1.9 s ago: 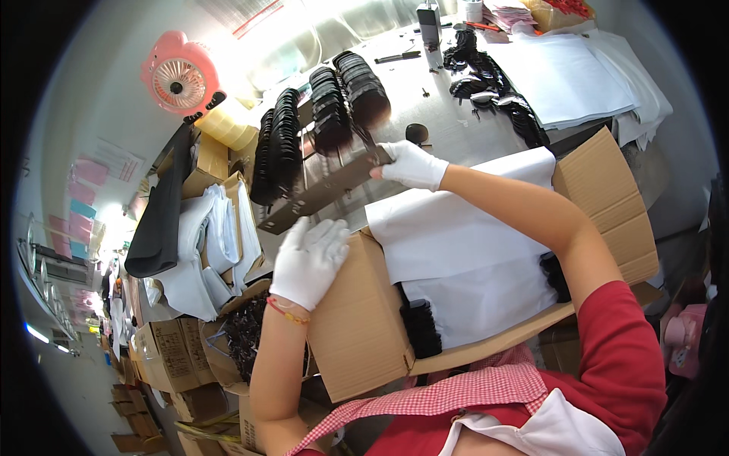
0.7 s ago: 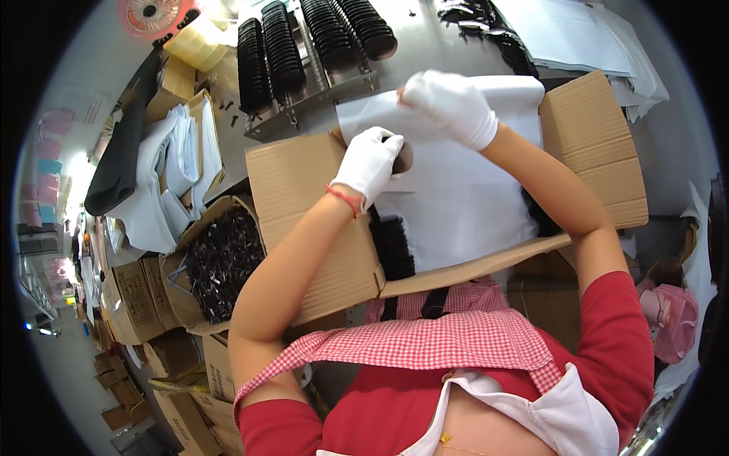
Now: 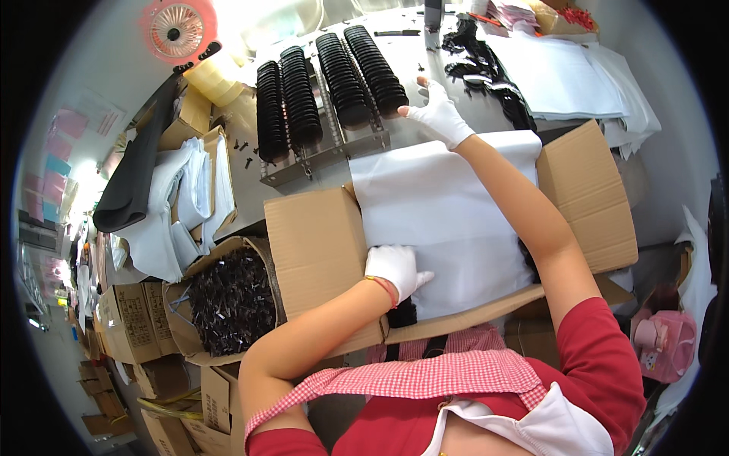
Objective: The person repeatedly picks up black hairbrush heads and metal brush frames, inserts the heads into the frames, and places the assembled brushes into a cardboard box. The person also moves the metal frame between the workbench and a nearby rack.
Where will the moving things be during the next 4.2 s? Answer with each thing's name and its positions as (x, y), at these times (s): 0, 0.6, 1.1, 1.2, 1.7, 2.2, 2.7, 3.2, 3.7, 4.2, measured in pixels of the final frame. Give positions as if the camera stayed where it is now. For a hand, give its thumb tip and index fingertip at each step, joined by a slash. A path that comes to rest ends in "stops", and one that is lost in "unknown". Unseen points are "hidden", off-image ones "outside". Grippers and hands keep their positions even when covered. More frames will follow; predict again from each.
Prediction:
stack of dark lenses: (377, 71) (377, 71) (377, 71) (369, 63) (372, 151) (363, 161) (375, 156) (367, 150) (355, 159) (370, 160)
left hand: (429, 277)/(402, 265) (367, 160)/(362, 145) (374, 146)/(367, 137) (370, 153)/(362, 139) (373, 158)/(369, 147) (361, 133)/(358, 136) (371, 160)/(372, 150) (337, 120)/(345, 118) (349, 143)/(333, 134) (370, 162)/(367, 149)
right hand: (399, 108)/(419, 79) (374, 99)/(351, 86) (384, 90)/(397, 63) (380, 88)/(382, 66) (372, 89)/(347, 78) (368, 91)/(371, 79) (357, 81)/(349, 60) (355, 110)/(339, 94) (360, 44)/(372, 26) (349, 58)/(338, 42)

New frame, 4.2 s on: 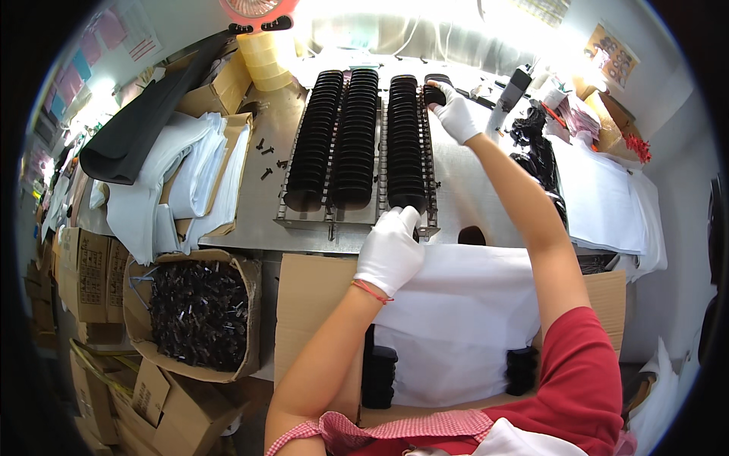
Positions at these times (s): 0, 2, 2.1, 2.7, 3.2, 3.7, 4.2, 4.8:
stack of dark lenses: (412, 234) (472, 256) (472, 256) (474, 264) (473, 262) (459, 320) (526, 328) (527, 346)
left hand: (411, 236)/(415, 223) (435, 264)/(442, 235) (435, 265)/(443, 236) (460, 281)/(454, 249) (461, 268)/(435, 232) (444, 279)/(444, 270) (505, 278)/(519, 273) (477, 345)/(486, 313)
right hand: (428, 104)/(424, 82) (463, 97)/(477, 91) (467, 97)/(479, 91) (453, 102)/(465, 103) (466, 241)/(471, 228) (466, 239)/(476, 224) (496, 309)/(504, 283) (497, 343)/(506, 335)

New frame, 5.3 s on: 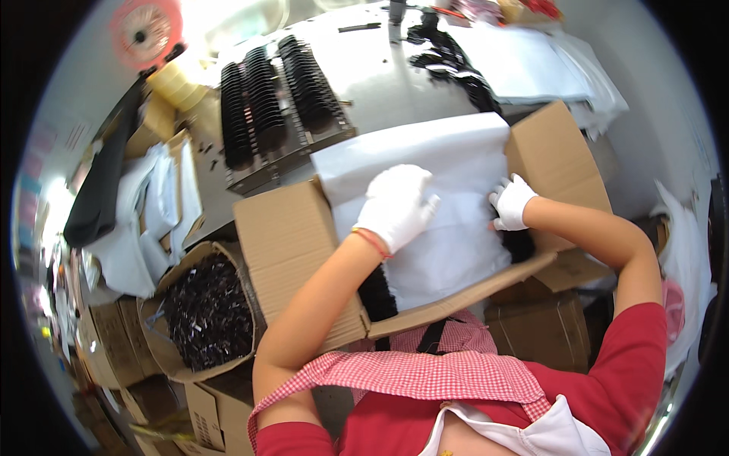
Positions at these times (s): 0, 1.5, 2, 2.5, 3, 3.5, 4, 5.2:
stack of dark lenses: (264, 100) (267, 129) (255, 118) (279, 97) (258, 95) (283, 153) hidden (359, 186)
left hand: (427, 197)/(419, 177) (284, 188)/(277, 177) (274, 164)/(260, 164) (302, 156)/(296, 153) (316, 160)/(312, 154) (290, 139)/(286, 141) (322, 160)/(318, 159) (345, 150)/(353, 155)
right hand: (490, 224)/(493, 200) (278, 154)/(253, 127) (267, 127)/(241, 118) (270, 108)/(268, 86) (265, 111)/(238, 107) (261, 88)/(264, 67) (254, 97)/(230, 91) (479, 172)/(465, 164)

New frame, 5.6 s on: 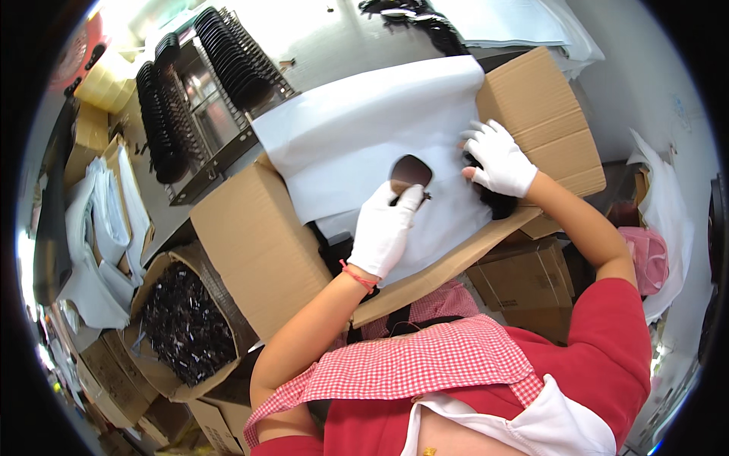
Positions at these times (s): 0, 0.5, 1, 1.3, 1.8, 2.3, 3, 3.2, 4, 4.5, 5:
stack of dark lenses: (401, 203) (406, 261) (165, 363) (233, 134) hidden hidden (404, 120) (470, 145) (478, 154) stops
single dark lens: (411, 173) (371, 219) (337, 236) hidden hidden hidden hidden hidden hidden hidden hidden
stack of dark lenses: (158, 123) (158, 123) (158, 123) (158, 123) (158, 123) (158, 123) (158, 123) (158, 123) (165, 108) (159, 120) (217, 132)
left hand: (418, 188)/(419, 192) (399, 224)/(408, 234) (137, 382)/(126, 348) (244, 131)/(238, 123) (256, 145)/(254, 146) (257, 138)/(255, 141) (359, 112)/(386, 105) (421, 140)/(419, 130) (191, 160)/(162, 139) (166, 157)/(159, 158) (172, 142)/(156, 125)
right hand: (465, 174)/(464, 149) (381, 213)/(364, 212) (348, 242)/(335, 223) (216, 58)/(210, 44) (182, 61)/(172, 54) (182, 39)/(167, 40) (411, 129)/(395, 106) (471, 147)/(455, 134) (271, 162)/(260, 146) (231, 166)/(222, 152) (209, 151)/(201, 125)

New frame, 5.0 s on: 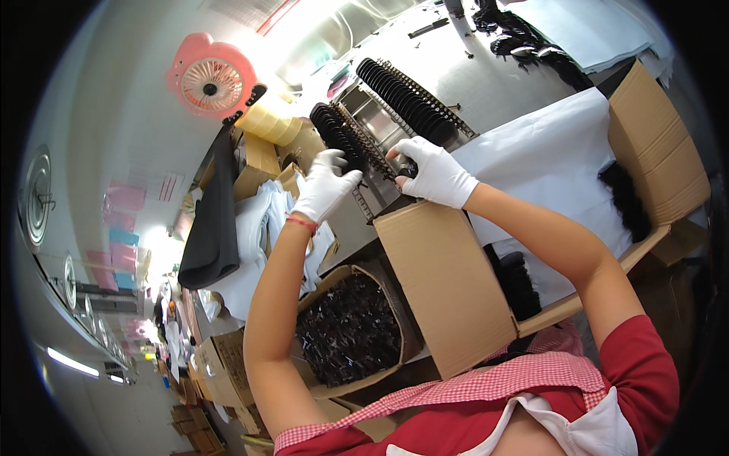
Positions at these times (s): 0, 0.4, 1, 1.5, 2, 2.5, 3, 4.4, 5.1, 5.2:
stack of dark lenses: (407, 169) (414, 178) (403, 163) (403, 171) (406, 176) (384, 275) (368, 330) hidden (517, 341) (528, 332)
left hand: (359, 175)/(339, 161) (370, 164)/(357, 156) (379, 179)/(373, 168) (353, 135)/(343, 138) (336, 159)/(338, 163) (386, 261)/(383, 220) (365, 313)/(363, 302) (492, 321)/(489, 311) (541, 354)/(527, 306) (554, 349)/(539, 288)
right hand: (400, 184)/(391, 162) (412, 190)/(396, 174) (390, 184)/(381, 152) (402, 186)/(395, 162) (392, 196)/(392, 156) (396, 289)/(358, 233) (356, 299)/(342, 299) (542, 370)/(534, 361) (529, 335)/(537, 318) (534, 329)/(537, 307)

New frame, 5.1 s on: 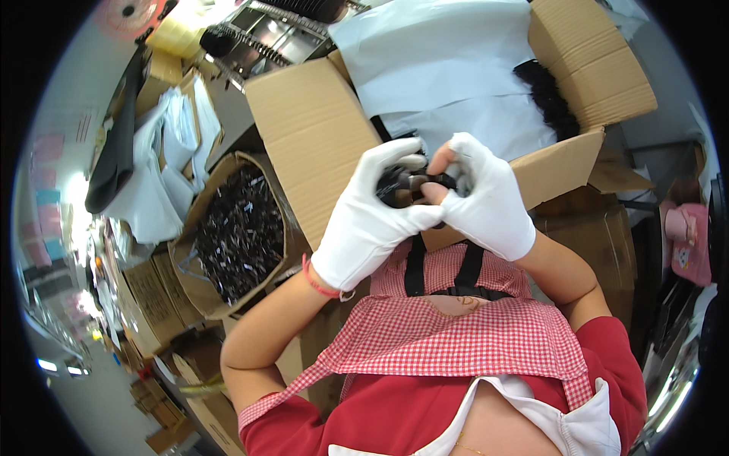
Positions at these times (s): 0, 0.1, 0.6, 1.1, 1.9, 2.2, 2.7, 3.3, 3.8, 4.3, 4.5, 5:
stack of dark lenses: (401, 186) (412, 169) (401, 137) (400, 140) (403, 142) (403, 142) (403, 142) (403, 142) (403, 142) (403, 142) (403, 142) hidden
stack of dark lenses: (218, 40) (218, 40) (218, 40) (218, 40) (229, 32) (237, 30) (258, 25) outside outside (302, 34) (285, 36) (274, 147)
left hand: (439, 208)/(414, 149) (456, 199)/(427, 125) (421, 132)/(417, 126) (402, 118)/(402, 126) (245, 41)/(232, 39) (235, 44)/(233, 37) (264, 43)/(262, 36) (351, 20)/(319, 14) (321, 17)/(312, 13) (295, 7)/(314, 19) (304, 36)/(302, 30) (269, 112)/(292, 126)
right hand: (421, 185)/(430, 167) (421, 167)/(427, 149) (450, 107)/(446, 105) (418, 131)/(408, 127) (294, 64)/(289, 53) (294, 64)/(285, 50) (247, 69)/(245, 8) outside outside (304, 66)/(278, 5) (290, 72)/outside (183, 117)/(170, 101)

